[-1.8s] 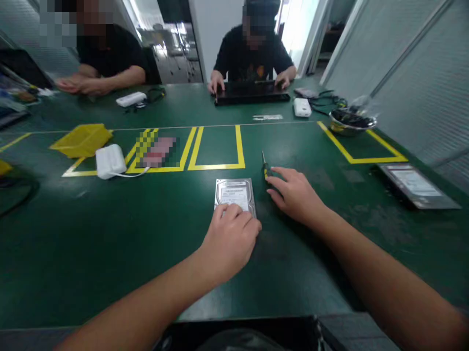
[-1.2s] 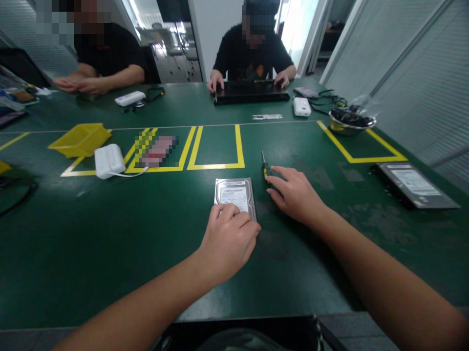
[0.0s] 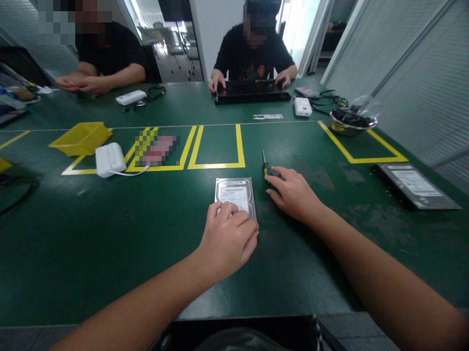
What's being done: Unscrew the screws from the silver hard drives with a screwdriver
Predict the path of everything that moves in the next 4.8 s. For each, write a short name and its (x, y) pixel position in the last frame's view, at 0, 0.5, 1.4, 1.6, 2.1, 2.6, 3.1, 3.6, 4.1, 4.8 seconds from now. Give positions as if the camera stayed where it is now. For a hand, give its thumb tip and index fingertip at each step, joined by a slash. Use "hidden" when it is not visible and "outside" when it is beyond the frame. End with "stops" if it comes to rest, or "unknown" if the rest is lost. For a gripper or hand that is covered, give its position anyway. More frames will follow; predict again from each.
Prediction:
black and yellow screwdriver: (266, 170) (266, 170) (264, 166) (268, 169) (294, 176) (277, 201) (273, 201) (274, 201) (268, 207) (256, 216)
left hand: (257, 230)/(255, 232) (256, 231)/(255, 231) (248, 232)/(248, 234) (247, 236)/(247, 234) (244, 235)/(250, 231) (247, 239)/(252, 233) stops
right hand: (270, 189)/(266, 178) (270, 189)/(264, 176) (263, 183)/(261, 174) (269, 176)/(266, 165) (324, 155)/(303, 154) (287, 194)/(285, 176) (280, 197)/(279, 178) (280, 199)/(278, 179) (280, 212)/(271, 182) (273, 222)/(267, 209)

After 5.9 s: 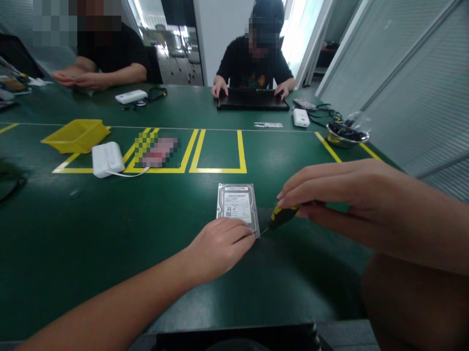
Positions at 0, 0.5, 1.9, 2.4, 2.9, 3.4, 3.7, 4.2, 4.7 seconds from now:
black and yellow screwdriver: (278, 218) (276, 218) (277, 220) (279, 225) (285, 231) (293, 235) (296, 237) (298, 241) (297, 236)
left hand: (249, 245)/(257, 239) (250, 246)/(258, 239) (250, 246)/(259, 239) (249, 250)/(259, 243) (250, 253)/(260, 243) (251, 254)/(261, 244) (251, 256)/(261, 246) (254, 257)/(261, 250) (248, 250)/(253, 247)
right hand: (301, 212)/(280, 216) (295, 215)/(278, 218) (290, 220)/(288, 215) (294, 224)/(293, 223) (305, 229)/(294, 228) (316, 230)/(298, 233) (319, 233)/(305, 238) (302, 236)/(299, 226) (309, 226)/(299, 222)

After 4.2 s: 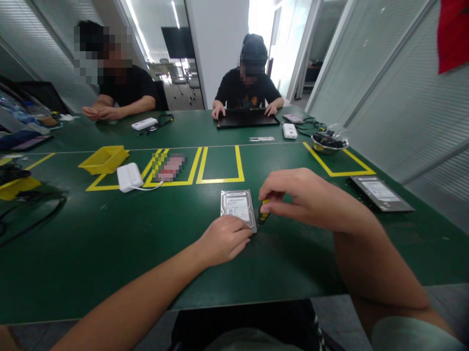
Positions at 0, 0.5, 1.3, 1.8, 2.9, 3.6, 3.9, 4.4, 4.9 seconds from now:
left hand: (248, 240)/(254, 235) (243, 234)/(247, 232) (217, 202)/(214, 209) (217, 201)/(214, 207) (216, 198)/(214, 205) (216, 199)/(214, 205) stops
right hand: (263, 208)/(265, 206) (270, 205)/(265, 204) (276, 204)/(267, 209) (270, 203)/(266, 203) (272, 201)/(267, 201) (273, 200)/(266, 204) (269, 202)/(266, 206) (277, 200)/(263, 206) (279, 200)/(261, 210)

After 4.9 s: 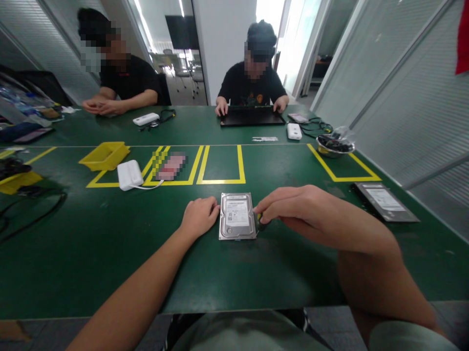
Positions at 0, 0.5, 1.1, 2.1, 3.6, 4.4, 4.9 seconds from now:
black and yellow screwdriver: (261, 221) (263, 222) (261, 218) (271, 200) (256, 193) (253, 182) (251, 175)
left hand: (218, 206)/(214, 210) (218, 207)/(215, 210) (218, 207)/(214, 211) (215, 208)/(212, 211) (216, 208)/(217, 196) (215, 209)/(220, 194) (215, 213)/(219, 189)
right hand: (281, 217)/(262, 227) (276, 213)/(255, 217) (249, 210)/(272, 210) (270, 204)/(275, 200) (258, 204)/(261, 200) unknown

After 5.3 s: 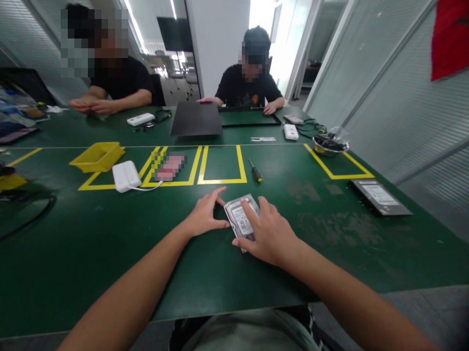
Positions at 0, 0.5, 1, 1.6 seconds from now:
silver hard drive: (245, 220) (248, 220) (249, 220) (294, 218)
left hand: (229, 224)/(227, 188) (235, 232)/(232, 192) (237, 232)/(232, 192) (239, 233)/(234, 191)
right hand: (235, 243)/(242, 201) (242, 248)/(241, 206) (247, 245)/(242, 202) (289, 235)/(290, 197)

